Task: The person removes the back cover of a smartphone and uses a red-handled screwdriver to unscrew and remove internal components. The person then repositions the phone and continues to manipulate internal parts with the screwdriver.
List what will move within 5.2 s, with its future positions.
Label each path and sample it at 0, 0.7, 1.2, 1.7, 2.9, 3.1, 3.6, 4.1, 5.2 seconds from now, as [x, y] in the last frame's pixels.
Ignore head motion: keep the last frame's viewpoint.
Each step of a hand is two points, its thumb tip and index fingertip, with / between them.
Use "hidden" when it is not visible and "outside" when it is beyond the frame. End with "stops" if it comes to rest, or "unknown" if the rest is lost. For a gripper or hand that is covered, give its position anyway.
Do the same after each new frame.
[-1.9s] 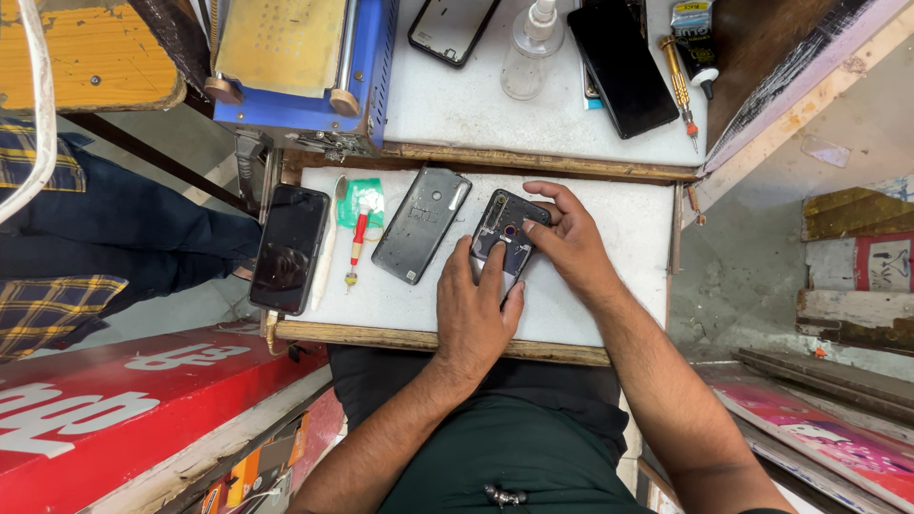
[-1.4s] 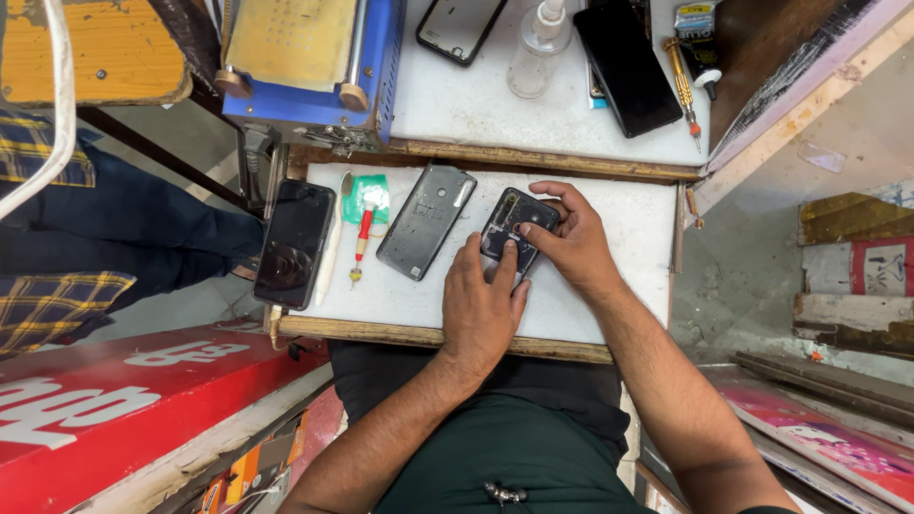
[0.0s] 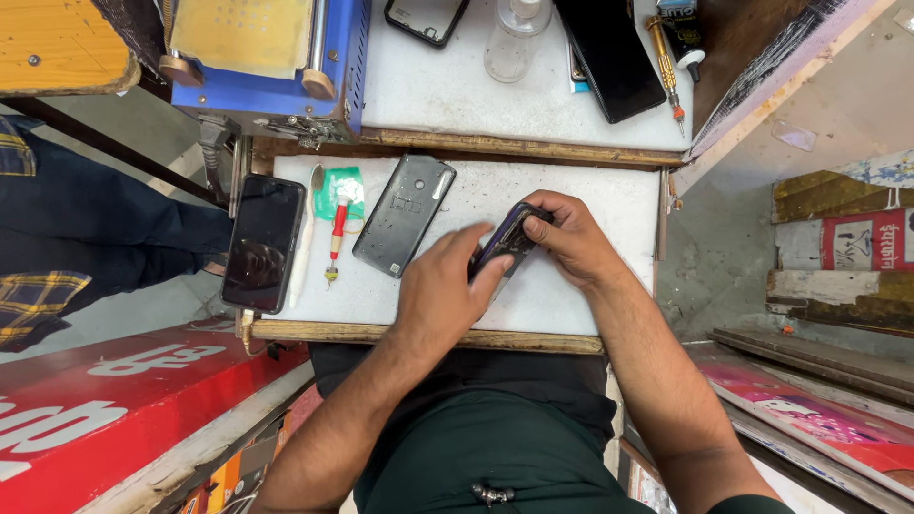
smartphone with exposed internals: [501, 250] [513, 252] [479, 268] [456, 270] [560, 224] [568, 230] [557, 237] [512, 234] [491, 260]
left hand: [505, 261]/[487, 229] [518, 269]/[500, 266] [474, 286]/[461, 285] [426, 303]/[414, 285] [568, 262]/[537, 260] [559, 285]/[528, 279] [541, 306]/[515, 299] [458, 288]/[459, 292] [454, 251]/[443, 221]
right hand: [522, 218]/[511, 212] [540, 227]/[528, 226] [481, 278]/[482, 260] [488, 244]/[485, 237] [591, 162]/[549, 190] [604, 154]/[564, 179] [597, 155]/[567, 174] [575, 187]/[554, 182] [528, 256]/[526, 248]

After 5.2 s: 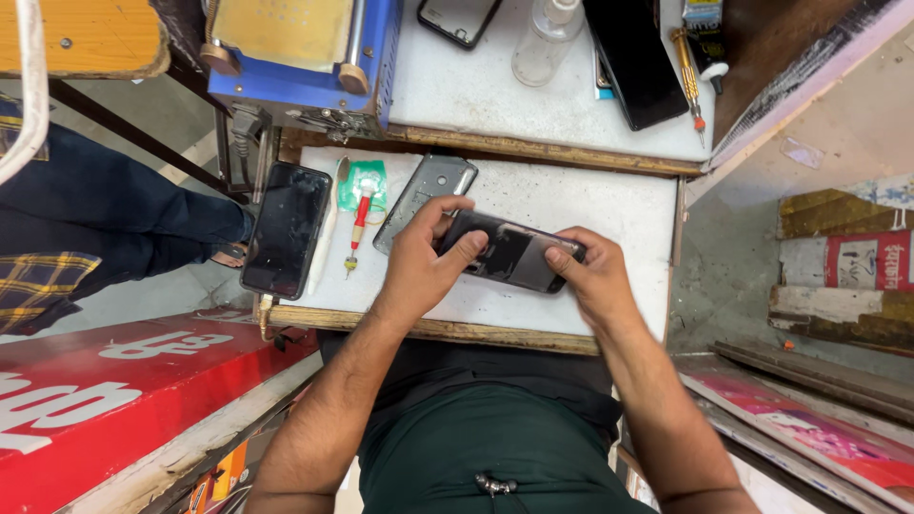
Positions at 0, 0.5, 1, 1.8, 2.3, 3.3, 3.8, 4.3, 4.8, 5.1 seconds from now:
smartphone with exposed internals: [511, 251] [519, 244] [507, 245] [512, 265] [493, 264] [491, 255] stops
red-handled screwdriver: [357, 228] [357, 228] [357, 228] [357, 228] [357, 228] [357, 207] [364, 208] [392, 235] [405, 232] [432, 256]
left hand: [479, 239]/[469, 211] [495, 244]/[492, 232] [496, 234]/[489, 214] [497, 260]/[496, 237] [337, 256]/[327, 239] [374, 216]/[298, 167] [382, 211]/[316, 164] [409, 239]/[348, 195] [420, 235]/[365, 190] [434, 252]/[418, 232]
right hand: [546, 250]/[545, 243] [545, 237]/[527, 254] [528, 221]/[527, 211] [561, 233]/[557, 217] [549, 241]/[544, 227] [517, 260]/[512, 233] [522, 250]/[518, 232] [448, 308]/[435, 282] [447, 298]/[441, 280] [450, 301]/[444, 276]

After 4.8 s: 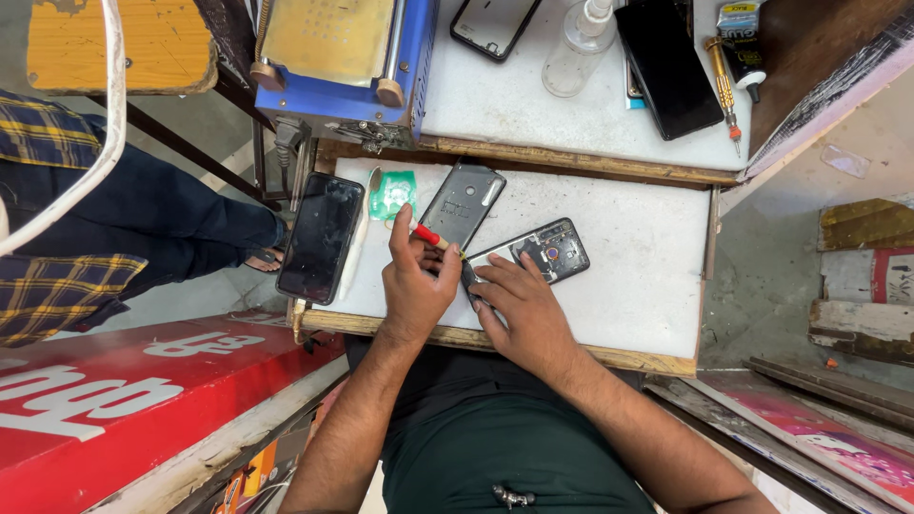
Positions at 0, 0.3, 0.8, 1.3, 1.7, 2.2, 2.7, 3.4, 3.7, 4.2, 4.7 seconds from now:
red-handled screwdriver: [438, 241] [467, 265] [477, 261] [467, 262] [467, 264] [466, 266] [466, 268] [462, 293] [465, 297] [367, 253] [371, 235]
left hand: [455, 245]/[404, 200] [469, 261]/[456, 242] [470, 271]/[489, 230] [469, 264]/[480, 232] [464, 257]/[480, 230] [472, 267]/[486, 237] [467, 271]/[480, 241] [456, 306]/[454, 270] [468, 304]/[464, 267] [382, 245]/[368, 235] [385, 231]/[335, 189]
right hand: [480, 307]/[474, 289] [483, 310]/[477, 285] [484, 316]/[477, 296] [479, 316]/[475, 297] [478, 316]/[472, 296] [482, 316]/[473, 300] [584, 274]/[586, 252] [573, 277]/[579, 244] [575, 277]/[584, 249] [575, 280]/[583, 251] [567, 281]/[573, 253]

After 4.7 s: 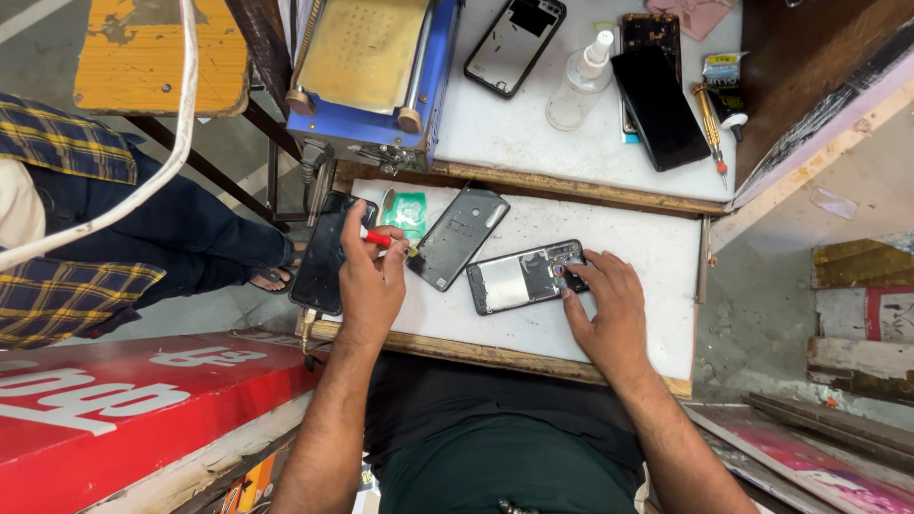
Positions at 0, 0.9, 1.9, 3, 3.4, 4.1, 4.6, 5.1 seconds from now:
red-handled screwdriver: [388, 243] [453, 270] [448, 268] [434, 272] [438, 274] [483, 271] [496, 275] [464, 275]
left hand: [401, 240]/[358, 200] [460, 269]/[422, 234] [458, 270]/[421, 237] [441, 268]/[401, 234] [444, 270]/[405, 235] [494, 273]/[464, 235] [508, 276]/[484, 244] [476, 276]/[454, 247]
right hand: [568, 293]/[574, 266] [507, 324]/[501, 296] [509, 320]/[503, 293] [496, 285]/[501, 280] [548, 241]/[553, 262] [505, 289]/[519, 276] [509, 286]/[519, 274] [524, 268]/[520, 228]

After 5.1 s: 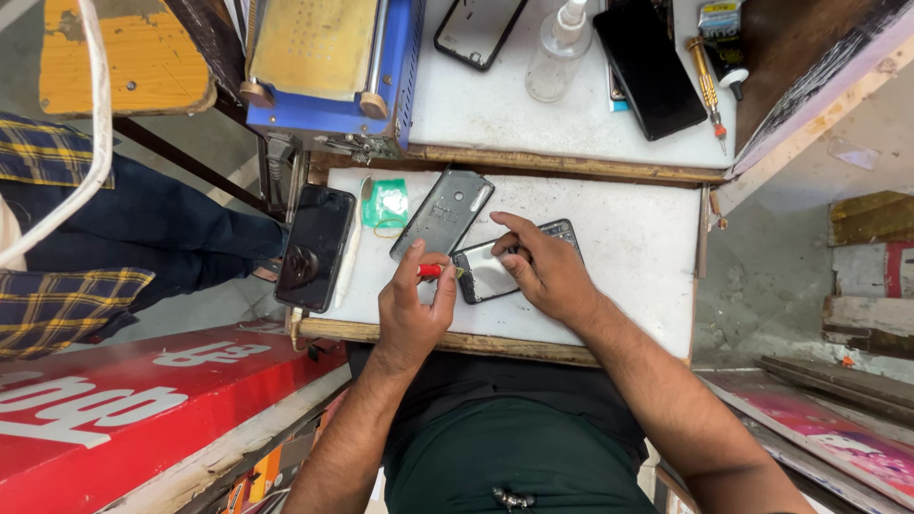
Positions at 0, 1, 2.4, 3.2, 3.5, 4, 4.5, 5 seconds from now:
red-handled screwdriver: [436, 270] hidden hidden hidden hidden hidden [401, 250] [380, 238]
left hand: [451, 269]/[421, 243] [475, 272]/[475, 240] [460, 270]/[475, 238] [465, 268]/[484, 236] [461, 272]/[482, 239] [464, 275]/[481, 241] [420, 250]/[390, 209] [393, 233]/[352, 197]
right hand: [500, 258]/[497, 214] [499, 254]/[493, 215] [468, 348]/[462, 333] [472, 342]/[468, 332] [472, 340]/[470, 329] [474, 341]/[471, 331] [496, 333]/[488, 319] [503, 317]/[496, 306]

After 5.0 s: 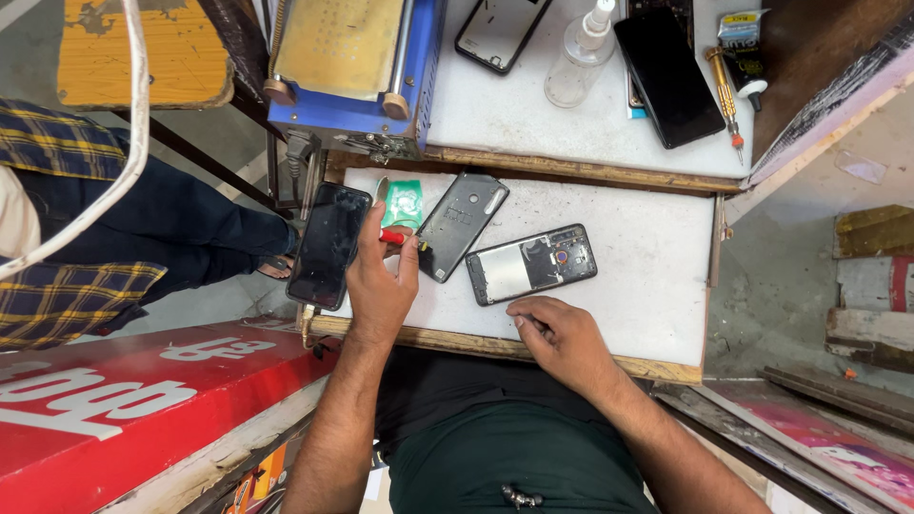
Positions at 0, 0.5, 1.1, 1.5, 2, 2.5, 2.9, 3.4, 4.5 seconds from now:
red-handled screwdriver: [401, 240] [436, 276] [462, 300] [467, 299] hidden hidden hidden [512, 306] [395, 246]
left hand: [414, 236]/[376, 199] [449, 277]/[411, 242] [474, 300]/[449, 275] [476, 299]/[456, 273] [493, 317]/[520, 291] [499, 310]/[512, 280] [495, 324]/[536, 297] [505, 330]/[540, 305] [410, 244]/[367, 207]

